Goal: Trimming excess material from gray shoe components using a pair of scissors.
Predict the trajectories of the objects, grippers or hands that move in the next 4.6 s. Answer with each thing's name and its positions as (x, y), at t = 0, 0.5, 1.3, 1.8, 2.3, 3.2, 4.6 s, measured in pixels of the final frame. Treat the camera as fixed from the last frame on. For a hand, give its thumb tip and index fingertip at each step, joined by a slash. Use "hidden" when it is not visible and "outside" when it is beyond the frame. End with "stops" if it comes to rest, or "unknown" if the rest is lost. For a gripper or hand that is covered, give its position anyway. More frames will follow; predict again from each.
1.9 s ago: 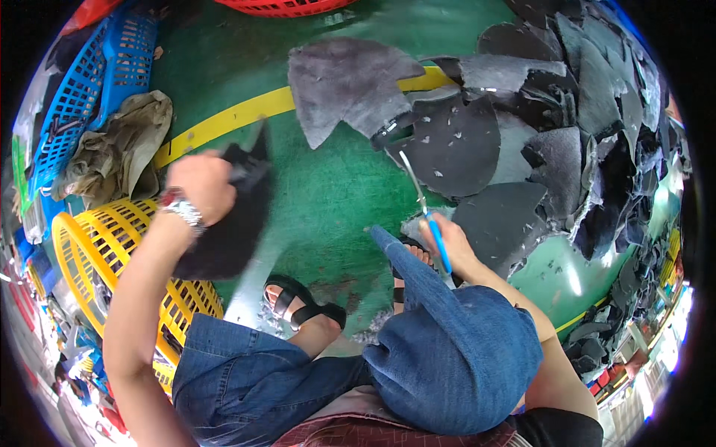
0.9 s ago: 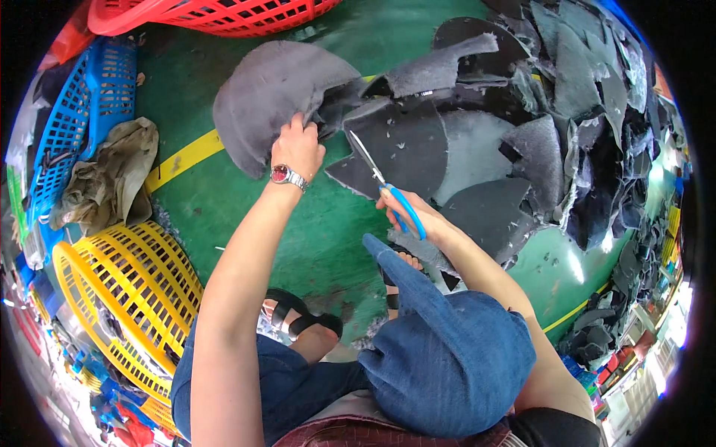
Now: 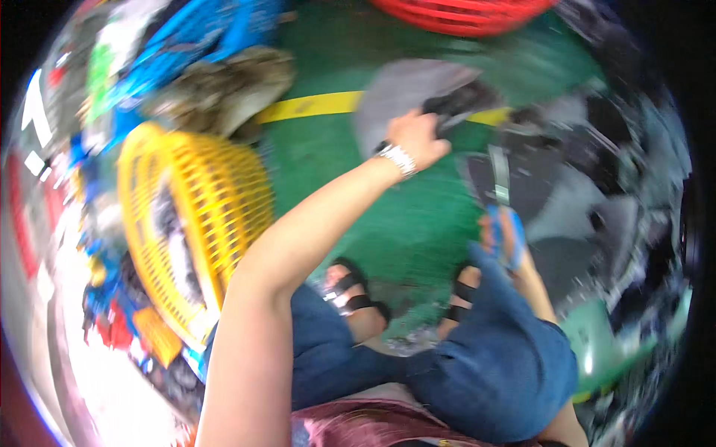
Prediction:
blue-handled scissors: (502, 205) (501, 200) (431, 217) (498, 245) (402, 235) (438, 223) (458, 230)
stack of gray shoe pieces: (412, 103) (81, 243) hidden hidden hidden hidden hidden
stack of dark shoe pieces: (517, 179) (517, 179) (517, 179) (346, 197) (340, 217) (344, 236) (355, 206)
left hand: (422, 140)/(413, 128) (79, 295)/(77, 294) (385, 177)/(395, 142) (346, 185)/(336, 175) (348, 198)/(335, 191) (360, 210)/(362, 203) (343, 179)/(351, 177)
right hand: (491, 208)/(472, 223) (501, 205)/(484, 221) (422, 221)/(439, 230) (481, 254)/(497, 242) (402, 241)/(406, 264) (432, 231)/(440, 242) (449, 239)/(454, 248)

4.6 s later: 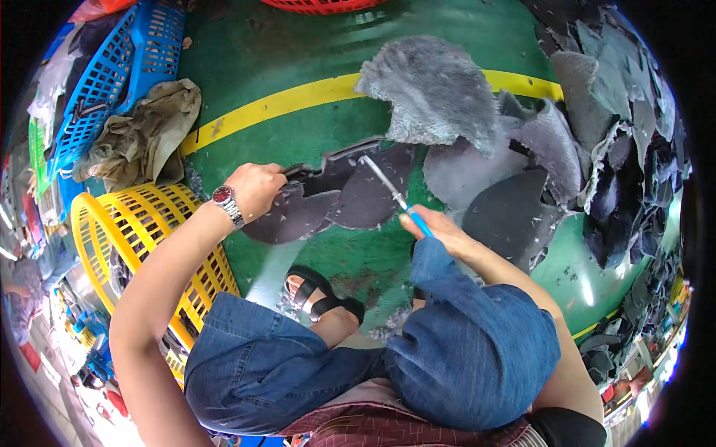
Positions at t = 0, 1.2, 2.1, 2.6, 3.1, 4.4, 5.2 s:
blue-handled scissors: (406, 208) (426, 180) (409, 190) (424, 191) (478, 68) (467, 131) (351, 225)
stack of dark shoe pieces: (291, 212) (358, 198) (347, 199) (313, 197) (275, 138) (407, 209) (284, 222)
left hand: (271, 188)/(280, 184) (352, 159)/(352, 152) (338, 166)/(338, 158) (290, 176)/(288, 164) (226, 146)/(224, 132) (414, 179)/(416, 162) (261, 222)/(270, 208)
right hand: (397, 220)/(408, 226) (428, 175)/(419, 208) (411, 187)/(407, 220) (426, 202)/(425, 223) (460, 88)/(487, 80) (447, 156)/(451, 144) (351, 237)/(368, 251)

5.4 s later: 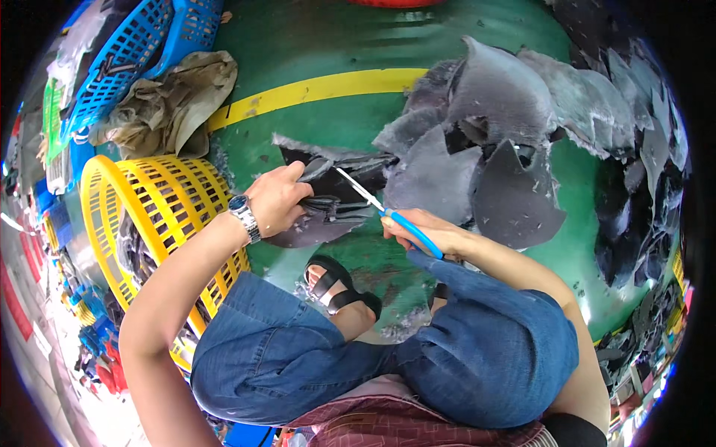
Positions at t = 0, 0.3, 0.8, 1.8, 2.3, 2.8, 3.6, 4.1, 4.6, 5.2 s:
blue-handled scissors: (384, 211) (388, 211) (404, 189) (591, 145) (635, 135) (640, 102) hidden (418, 206) (391, 196) (379, 195)
stack of dark shoe pieces: hidden hidden hidden (330, 157) (340, 214) (286, 199) (407, 241) (360, 195) (339, 203) (336, 209)
strip of linked gray shoe pieces: (492, 129) (492, 129) (492, 129) (492, 129) (503, 140) (485, 106) (561, 141) (496, 120) (472, 122) (474, 124)
left hand: (296, 210)/(305, 194) (300, 212)/(306, 194) (277, 212)/(272, 193) (122, 185)/(104, 160) (357, 159)/(361, 145) (273, 178)/(251, 156) (389, 213)/(383, 202) (352, 162)/(346, 160) (334, 167)/(329, 167) (334, 172)/(333, 174)
right hand: (383, 222)/(397, 240) (388, 224)/(399, 237) (397, 208)/(405, 214) (574, 163)/(588, 149) (631, 147)/(640, 141) unknown

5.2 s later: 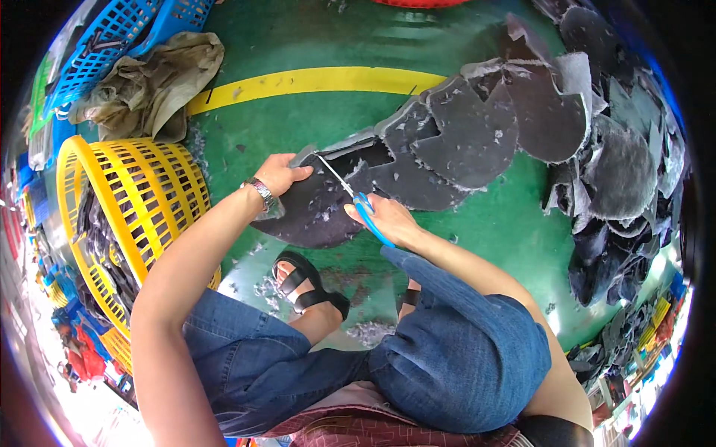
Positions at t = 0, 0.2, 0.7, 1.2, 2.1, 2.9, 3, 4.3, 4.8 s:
blue-handled scissors: (355, 197) (356, 201) (407, 184) (392, 186) (392, 188) (413, 164) (412, 167) (451, 167) (426, 164)
stack of dark shoe pieces: (310, 208) (308, 212) (349, 203) (335, 203) (296, 218) (352, 199) (348, 198) (374, 186) (359, 190)
strip of linked gray shoe pieces: (464, 140) (470, 139) (470, 139) (470, 139) (459, 149) (545, 99) stops
left hand: (311, 170)/(309, 171) (303, 173)/(301, 174) (350, 167)/(355, 159) (330, 163)/(333, 157) (275, 194)/(278, 190) (353, 151)/(354, 141) (347, 151)/(350, 144) (387, 139)/(392, 124) (370, 146)/(370, 132)
right hand: (348, 209)/(370, 215) (352, 213)/(374, 215) (402, 190)/(406, 212) (385, 196)/(400, 209) (388, 199)/(403, 200) (407, 167)/(422, 193) (406, 173)/(424, 198) (442, 171)/(447, 191) (418, 173)/(433, 184)

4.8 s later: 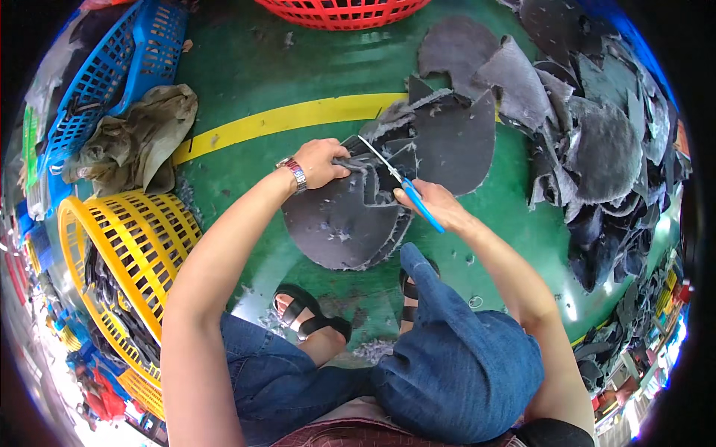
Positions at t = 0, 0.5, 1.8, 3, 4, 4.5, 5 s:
blue-handled scissors: (403, 182) (383, 202) (425, 211) (445, 199) (459, 207) (439, 219) (412, 233)
stack of dark shoe pieces: (341, 218) (314, 232) (358, 224) (134, 205) hidden hidden hidden
stack of gray furry shoe pieces: (456, 145) (456, 145) (456, 145) (456, 145) (456, 145) (413, 190) (404, 218)
left hand: (346, 173)/(345, 159) (313, 200)/(316, 186) (358, 180)/(368, 171) (82, 252)/(77, 239) (121, 272)/(115, 263) (392, 159)/(394, 149) (359, 196)/(364, 185)
right hand: (395, 193)/(414, 201) (377, 214)/(395, 220) (428, 217)/(425, 242) (452, 199)/(435, 225) (461, 210)/(449, 230) (432, 230)/(447, 229) (411, 245)/(414, 240)

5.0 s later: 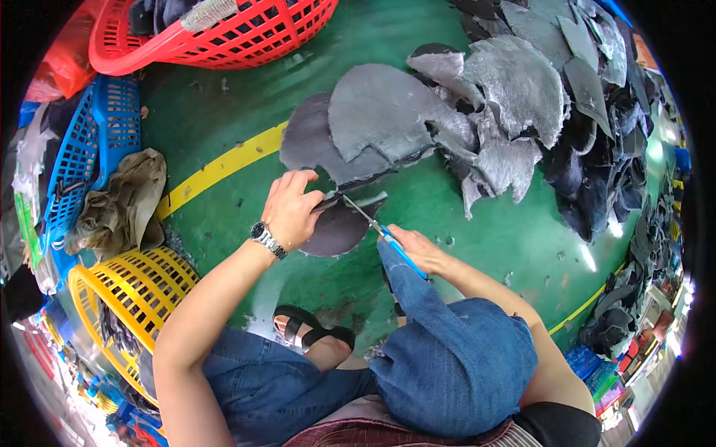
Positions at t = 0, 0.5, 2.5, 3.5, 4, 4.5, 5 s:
blue-handled scissors: (383, 232) (380, 230) (427, 240) (393, 233) (376, 229) (421, 124) (419, 127)
stack of gray furry shoe pieces: (333, 223) (331, 233) (253, 207) (299, 159) (277, 181) (338, 228) (221, 264)
strip of linked gray shoe pieces: (447, 117) (447, 117) (440, 142) (432, 135) (432, 135) (435, 135) (340, 167)
left hand: (317, 212)/(318, 201) (313, 213)/(314, 201) (242, 244)/(256, 234) (327, 195)/(329, 171) (295, 224)/(302, 211) (392, 231)/(390, 218) (225, 283)/(215, 270)
right hand: (382, 244)/(388, 238) (380, 247)/(390, 241) (416, 247)/(422, 261) (390, 240)/(389, 254) (375, 237)/(382, 247) (450, 141)/(443, 119) (431, 163)/(435, 121)

